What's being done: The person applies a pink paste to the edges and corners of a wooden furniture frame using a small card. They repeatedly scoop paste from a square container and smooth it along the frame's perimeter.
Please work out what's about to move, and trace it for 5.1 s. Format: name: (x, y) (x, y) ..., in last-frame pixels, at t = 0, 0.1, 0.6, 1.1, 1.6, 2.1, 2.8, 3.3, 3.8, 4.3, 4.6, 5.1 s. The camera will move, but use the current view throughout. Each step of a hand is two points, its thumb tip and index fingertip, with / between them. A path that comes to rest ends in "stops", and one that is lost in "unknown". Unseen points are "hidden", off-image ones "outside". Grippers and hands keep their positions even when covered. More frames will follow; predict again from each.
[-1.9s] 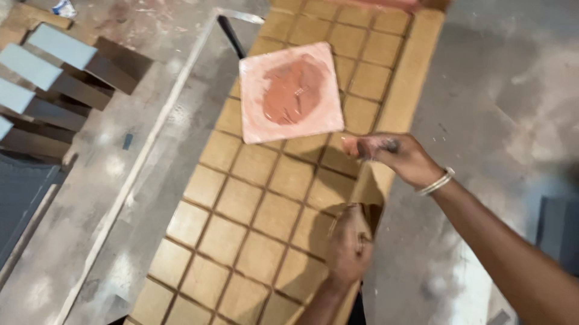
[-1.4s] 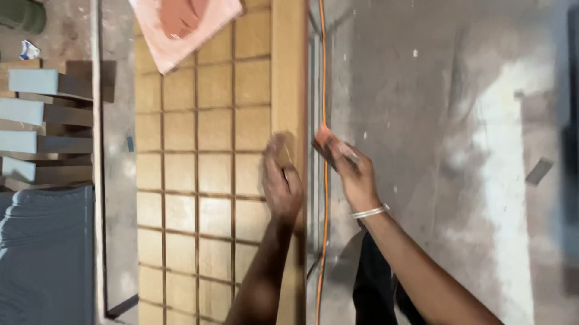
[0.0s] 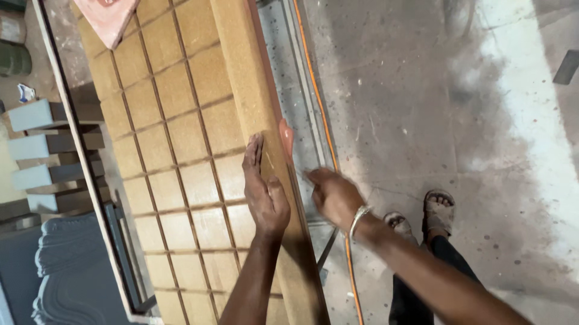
small metal putty card: (312, 179) (316, 140) (320, 228) (322, 172) (313, 221) (315, 231) (336, 321) (335, 284) (317, 219) (356, 301) (354, 322) outside
left hand: (271, 174)/(251, 142) (272, 172)/(254, 140) (268, 184)/(258, 152) (291, 236)/(273, 201) (284, 237)/(265, 201) (289, 234)/(274, 201) (280, 241)/(266, 210) (301, 294)/(285, 259) (301, 290)/(286, 257) outside/(300, 294) outside/(296, 299) outside/(296, 297)
right hand: (309, 178)/(303, 170) (325, 153)/(314, 131) (334, 238)/(313, 221) (327, 180)/(314, 157) (328, 235)/(311, 217) (323, 247)/(315, 228) outside/(330, 310) (340, 288)/(335, 281) (326, 224)/(312, 213) (353, 311)/(347, 295) outside/(353, 322) outside

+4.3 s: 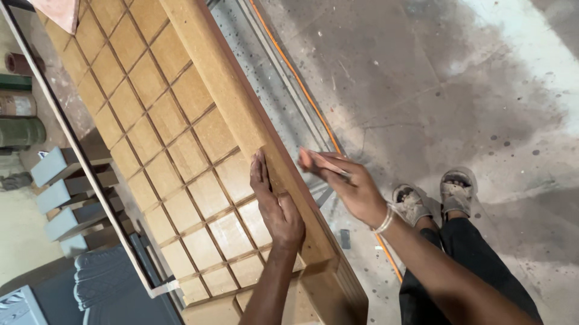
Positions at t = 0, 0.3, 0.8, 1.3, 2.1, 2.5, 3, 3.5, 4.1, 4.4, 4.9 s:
small metal putty card: (322, 164) (343, 211) (345, 252) (345, 240) (367, 265) (363, 263) (387, 318) outside (370, 269) (375, 310) (353, 283)
left hand: (276, 189)/(254, 157) (276, 195)/(253, 165) (277, 197)/(253, 163) (279, 197)/(257, 164) (299, 243)/(283, 214) (311, 277)/(292, 243) (309, 276)/(291, 241) (308, 275)/(292, 241) (312, 274)/(300, 241) (308, 273)/(297, 240) (303, 280)/(293, 243)
right hand: (323, 178)/(310, 159) (352, 219)/(345, 214) (356, 260)/(337, 245) (357, 251)/(338, 235) (385, 279)/(366, 260) (380, 280)/(363, 255) outside/(375, 311) outside/(373, 324) (380, 281)/(362, 257) (389, 317)/(368, 303) (365, 291)/(344, 283)

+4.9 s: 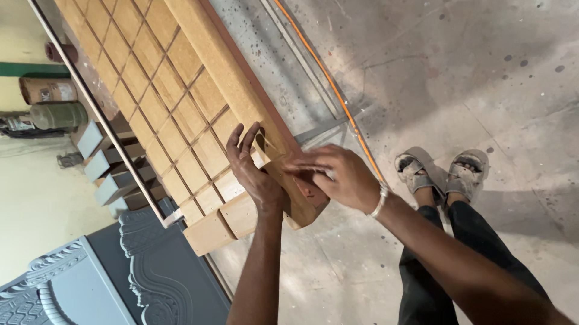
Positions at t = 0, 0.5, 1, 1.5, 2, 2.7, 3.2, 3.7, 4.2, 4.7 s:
small metal putty card: (303, 169) (312, 166) (299, 138) (363, 215) (375, 201) (336, 195) (354, 224) (369, 249) (368, 294) (305, 260)
left hand: (241, 152)/(239, 127) (249, 147)/(247, 125) (253, 145)/(249, 123) (260, 153)/(258, 126) (326, 255)/(331, 225) (281, 166)/(285, 135) (278, 165)/(284, 131) (326, 230)/(339, 208) (298, 281)/(325, 291) (257, 257)/(249, 246)
right hand: (316, 177)/(293, 167) (322, 177)/(302, 150) (308, 146)/(286, 133) (364, 223)/(350, 209) (375, 202)/(366, 187) (337, 204)/(328, 190) (357, 232)/(339, 217) (382, 247)/(375, 225) (376, 297)/(365, 261) (304, 267)/(307, 250)

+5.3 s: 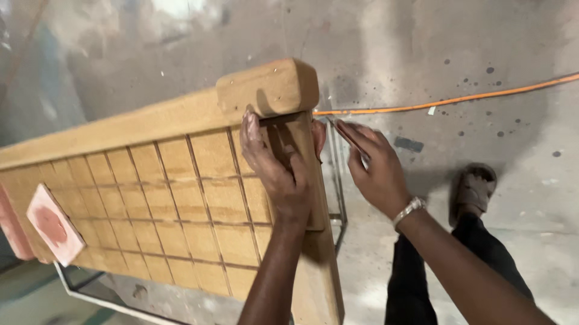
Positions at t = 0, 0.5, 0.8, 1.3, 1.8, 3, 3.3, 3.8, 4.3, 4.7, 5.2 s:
small metal putty card: (349, 139) (346, 155) (325, 128) (346, 138) (332, 123) (328, 160) (350, 289) (356, 272) outside (350, 295) (349, 277)
left hand: (285, 147)/(251, 112) (285, 151)/(254, 112) (284, 150)/(255, 109) (286, 150)/(260, 109) (285, 150)/(262, 112) (304, 240)/(289, 206) (305, 245)/(290, 206) (313, 239)/(303, 206) (307, 233)/(301, 203) (322, 277)/(318, 243) (318, 276)/(314, 245)
right hand: (351, 153)/(339, 125) (354, 173)/(336, 147) (333, 138)/(317, 108) (353, 156)/(341, 131) (347, 138)/(334, 110) (342, 174)/(331, 156) (357, 298)/(342, 273) (364, 290)/(349, 259) outside/(347, 312) (354, 308)/(347, 287) (357, 284)/(344, 268)

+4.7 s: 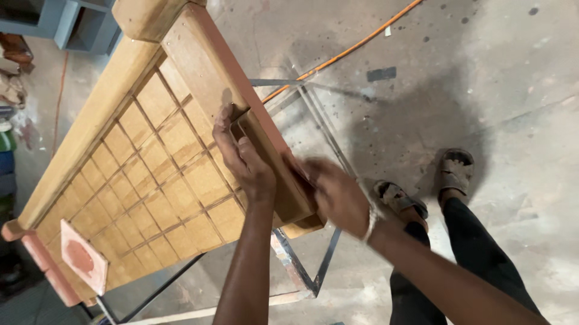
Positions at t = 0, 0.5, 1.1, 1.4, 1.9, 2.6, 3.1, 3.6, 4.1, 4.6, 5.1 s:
small metal putty card: (303, 172) (293, 151) (365, 193) (353, 192) (327, 235) (272, 62) outside (282, 40) (289, 45) (315, 59) (313, 76)
left hand: (245, 140)/(229, 107) (239, 139)/(224, 109) (237, 152)/(221, 124) (305, 243)/(311, 214) (304, 246)/(296, 214) (241, 115)/(233, 32) (270, 23)/outside (280, 59)/(269, 44) (286, 61)/(276, 46) (309, 70)/(298, 53) (305, 91)/(298, 77)
right hand: (315, 185)/(294, 161) (306, 158)/(282, 141) (369, 194)/(357, 185) (379, 186)/(361, 178) (357, 182)/(317, 168) outside outside outside outside/(203, 6) (321, 14)/(295, 36) (321, 40)/(305, 66)

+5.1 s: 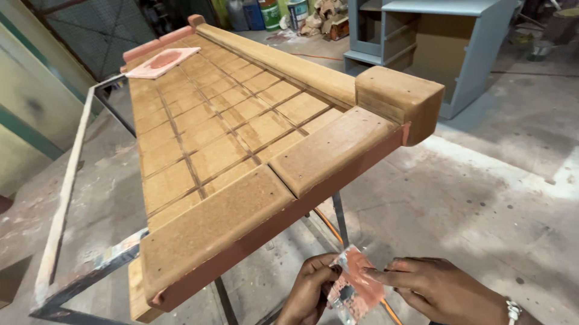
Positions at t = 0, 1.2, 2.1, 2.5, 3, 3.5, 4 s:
small metal putty card: (355, 284) (317, 284) (295, 290) (298, 291) (321, 303) (322, 282) (343, 282)
left hand: (334, 273)/(350, 263) (296, 283)/(312, 256) (275, 293)/(292, 265) (280, 292)/(299, 265) (291, 305)/(319, 275) (300, 285)/(321, 261) (321, 283)/(344, 259)
right hand: (401, 293)/(364, 273) (342, 205)/(344, 155) (318, 230)/(305, 174) (314, 230)/(298, 181) outside/(313, 285) (366, 179)/(368, 163) (406, 223)/(395, 161)

